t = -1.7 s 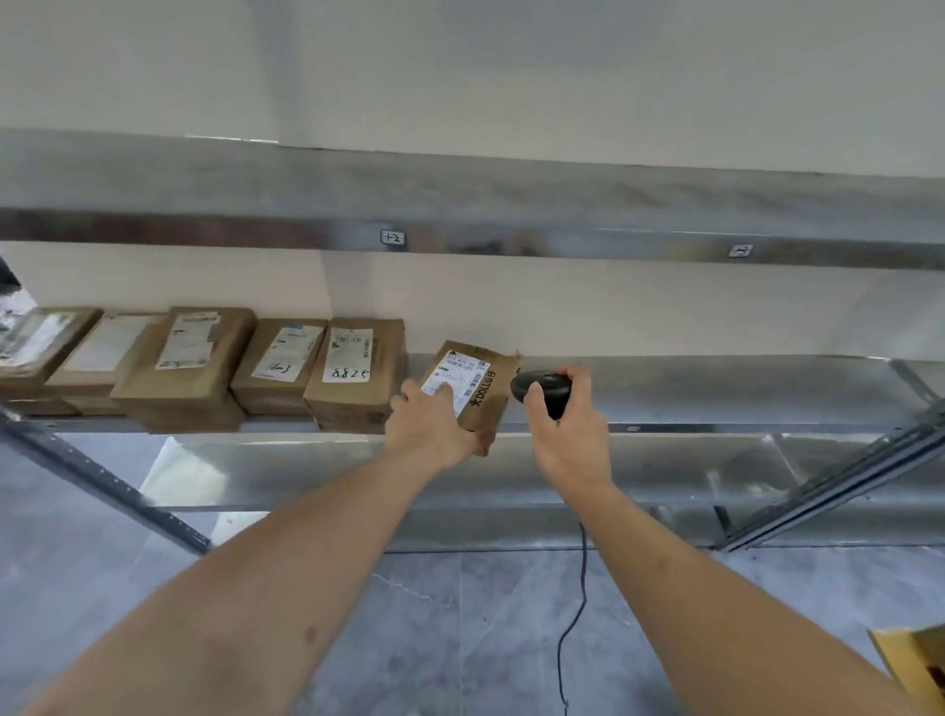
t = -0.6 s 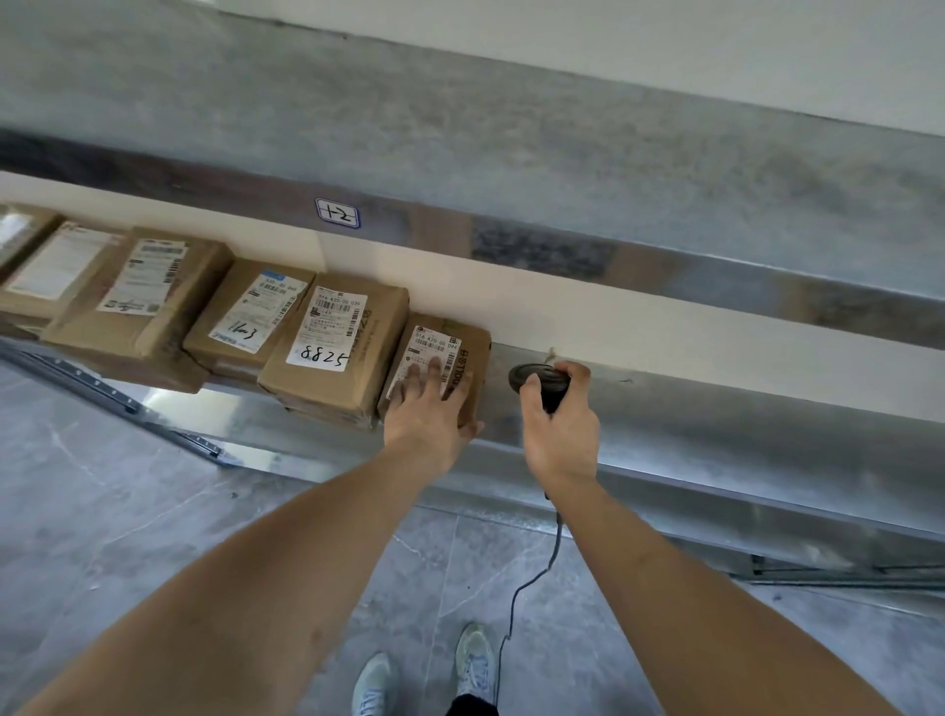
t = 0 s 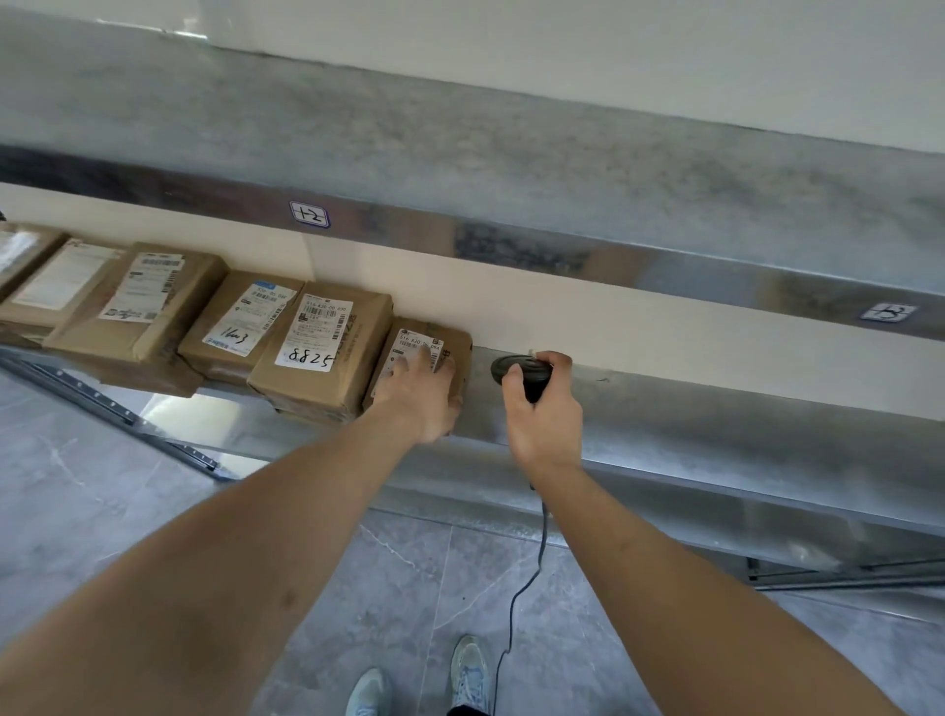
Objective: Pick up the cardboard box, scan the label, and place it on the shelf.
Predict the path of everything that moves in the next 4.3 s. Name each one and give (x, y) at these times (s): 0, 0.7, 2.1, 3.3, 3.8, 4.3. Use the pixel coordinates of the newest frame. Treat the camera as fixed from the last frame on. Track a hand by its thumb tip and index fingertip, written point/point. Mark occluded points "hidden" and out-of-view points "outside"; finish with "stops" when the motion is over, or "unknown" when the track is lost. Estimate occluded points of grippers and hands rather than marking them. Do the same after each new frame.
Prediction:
black corded barcode scanner: (523, 375) (606, 446) hidden hidden hidden hidden
left hand: (455, 397)/(445, 360) (522, 432)/(518, 382) unknown
right hand: (518, 367)/(537, 359) (598, 431)/(642, 427) unknown

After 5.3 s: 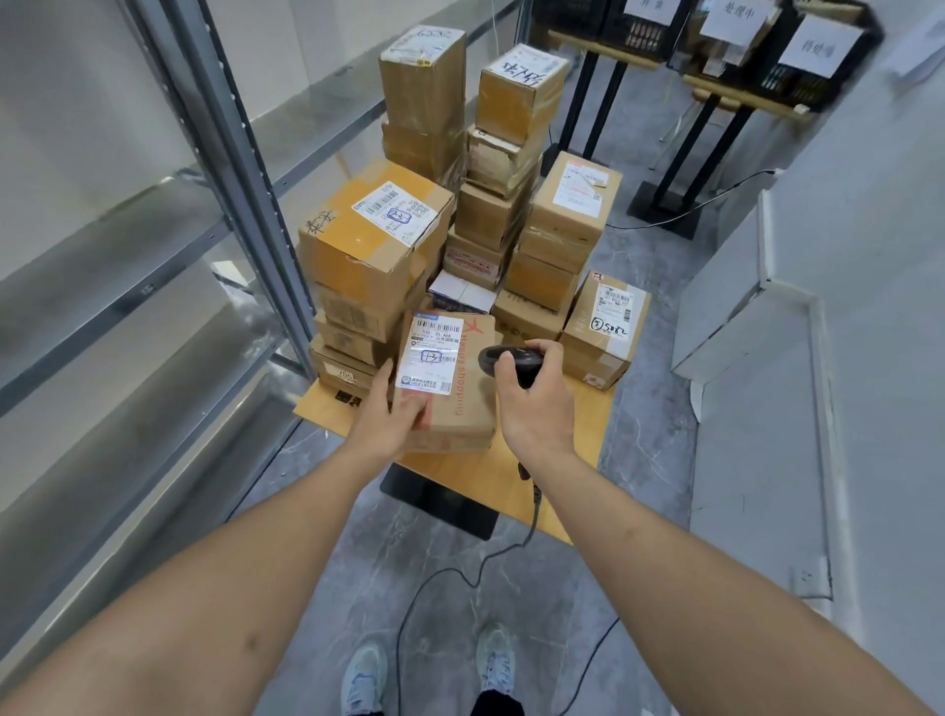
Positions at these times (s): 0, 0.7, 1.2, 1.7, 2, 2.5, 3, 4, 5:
black corded barcode scanner: (512, 363) (507, 370) (586, 389) (591, 508) (336, 641) outside outside outside outside
cardboard box with red tape: (446, 378) (475, 393) (493, 389) (441, 431) (304, 468) outside outside outside outside
left hand: (423, 392)/(392, 360) (443, 439)/(419, 362) (487, 476)/(440, 378) (467, 604)/(374, 500) outside/(95, 641) outside outside outside outside
right hand: (509, 352)/(524, 348) (510, 359)/(524, 359) (600, 371)/(612, 373) (614, 499)/(615, 472) (331, 643)/(364, 574) outside outside outside outside

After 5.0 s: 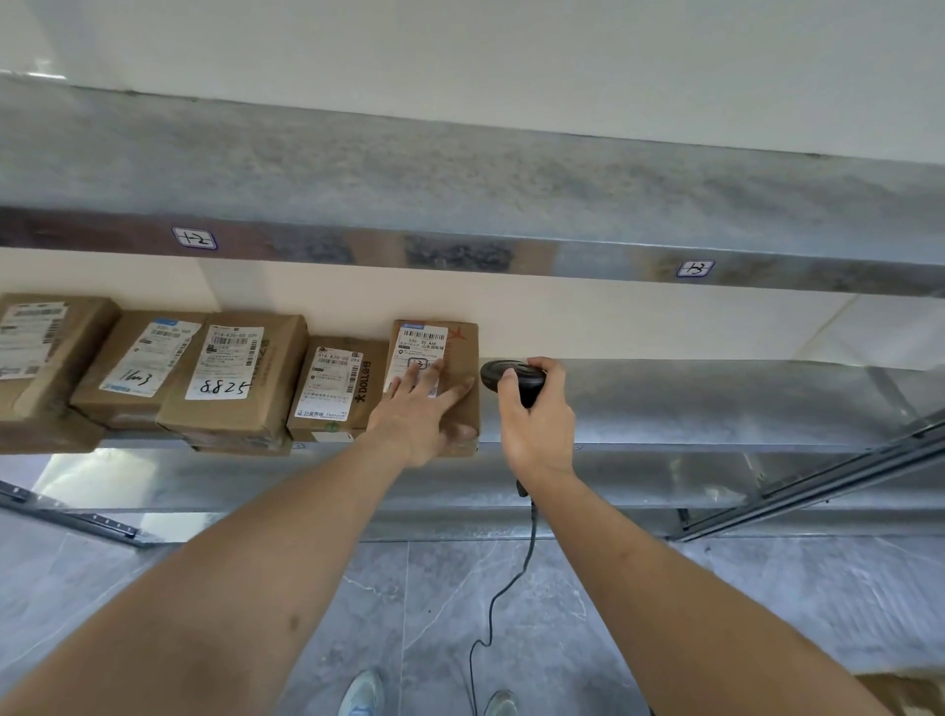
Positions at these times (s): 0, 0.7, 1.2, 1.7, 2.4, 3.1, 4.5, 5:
black corded barcode scanner: (514, 379) (619, 438) outside hidden outside outside outside outside
left hand: (471, 426)/(470, 372) (560, 442)/(554, 408) outside/(883, 684) outside outside outside outside outside
right hand: (513, 371)/(528, 366) (622, 429)/(643, 429) outside unknown

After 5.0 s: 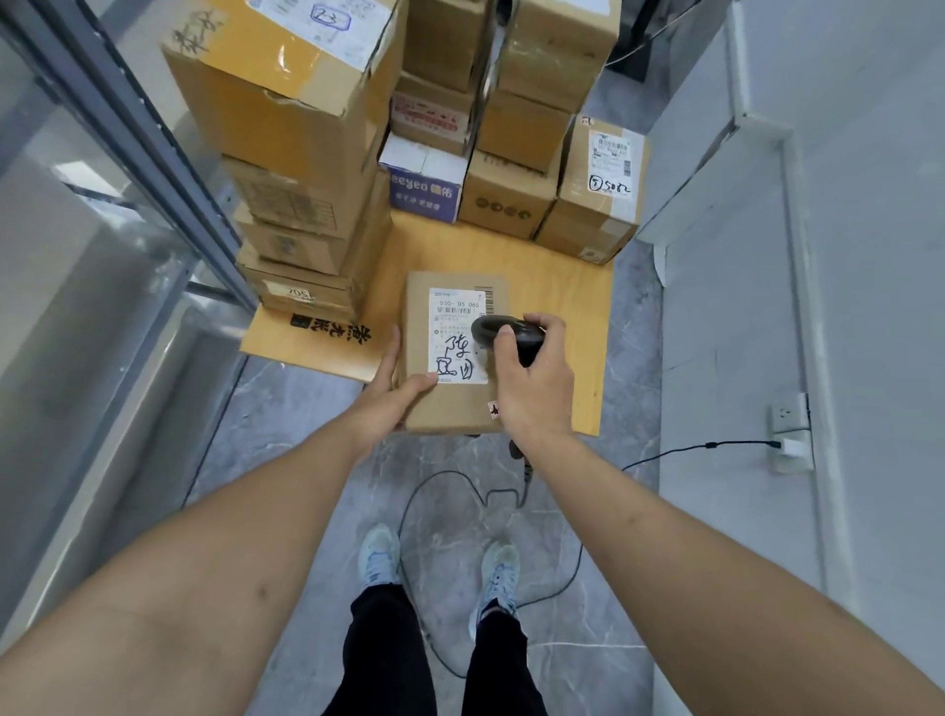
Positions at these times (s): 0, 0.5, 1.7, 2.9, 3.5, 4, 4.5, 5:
black corded barcode scanner: (508, 335) (539, 335) (730, 505) hidden outside outside outside outside
cardboard box with large handwriting on label: (455, 350) (466, 368) (379, 551) hidden outside outside outside outside
left hand: (437, 371)/(395, 324) (449, 392)/(409, 313) outside unknown
right hand: (509, 329)/(523, 320) (548, 332)/(562, 324) (777, 525)/(766, 419) unknown

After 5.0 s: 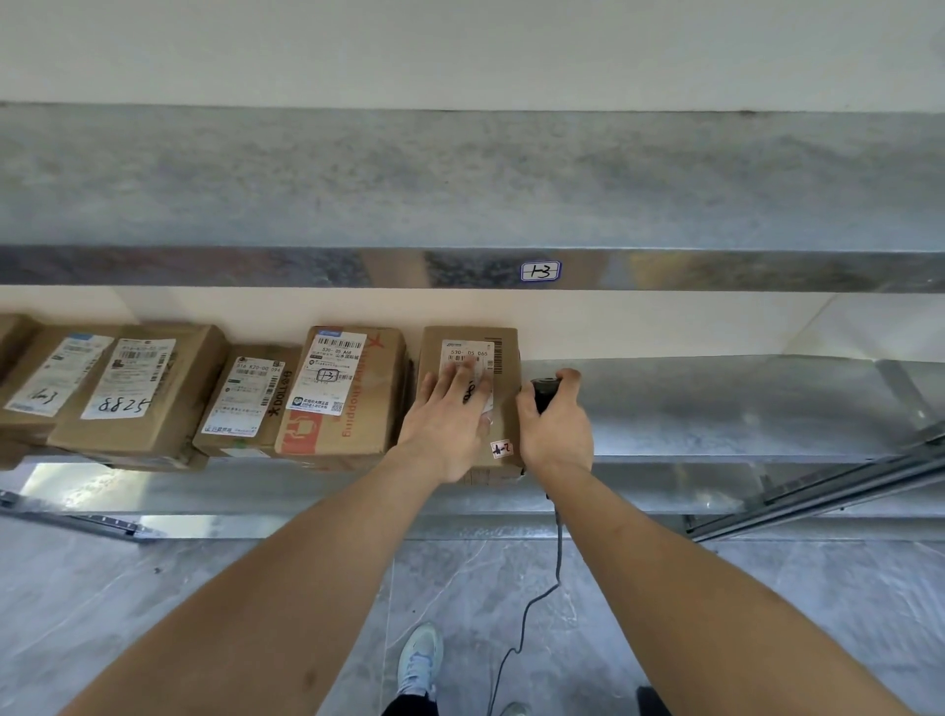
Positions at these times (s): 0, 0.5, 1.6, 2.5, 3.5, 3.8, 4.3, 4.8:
black corded barcode scanner: (545, 391) (542, 388) (653, 467) hidden hidden hidden hidden hidden
left hand: (483, 411)/(485, 365) (470, 412)/(470, 366) (538, 449)/(538, 392) outside outside outside outside outside
right hand: (533, 385)/(557, 384) (529, 383)/(557, 376) (633, 453)/(673, 449) unknown

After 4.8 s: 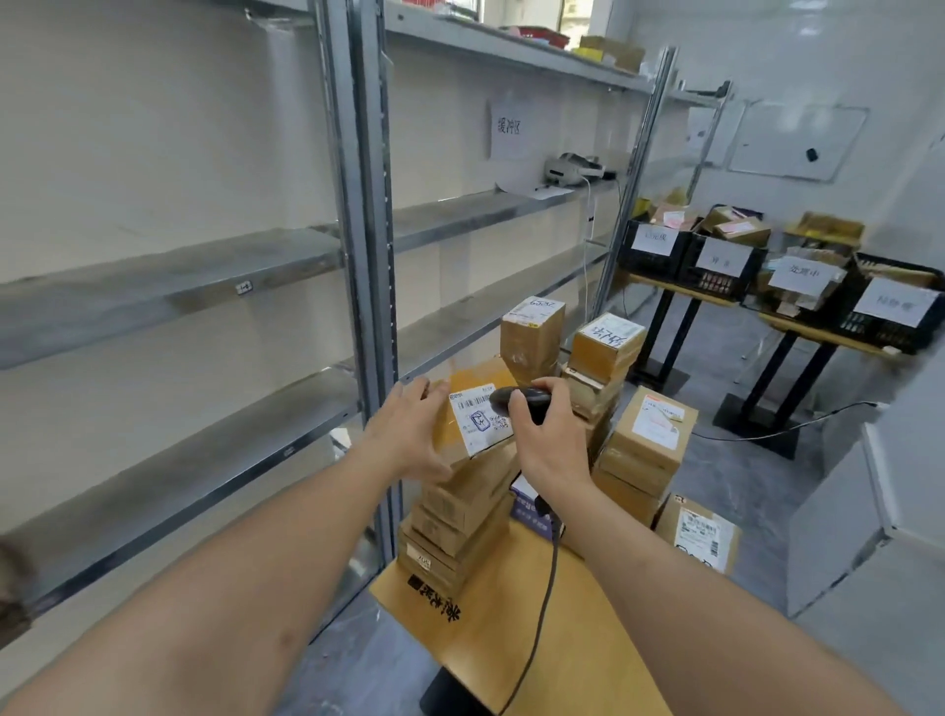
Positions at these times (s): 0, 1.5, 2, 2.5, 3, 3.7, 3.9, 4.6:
black corded barcode scanner: (521, 402) (255, 390) (167, 413) (150, 436) (145, 441) (135, 425) (146, 418) (357, 396)
cardboard box with orange tape: (472, 416) (209, 425) (141, 479) (90, 537) (63, 555) (69, 533) stops
left hand: (462, 475)/(446, 376) (222, 442)/(140, 432) (144, 468)/(62, 478) (132, 495)/(28, 524) (105, 500)/(68, 485) (92, 482)/(59, 476) (109, 470)/(85, 469) (323, 440)/(309, 418)
right hand: (520, 391)/(532, 386) (244, 380)/(266, 376) (156, 406)/(178, 403) (139, 432)/(158, 427) (135, 435)/(153, 429) (124, 418)/(145, 416) (135, 410)/(158, 409) (343, 383)/(366, 383)

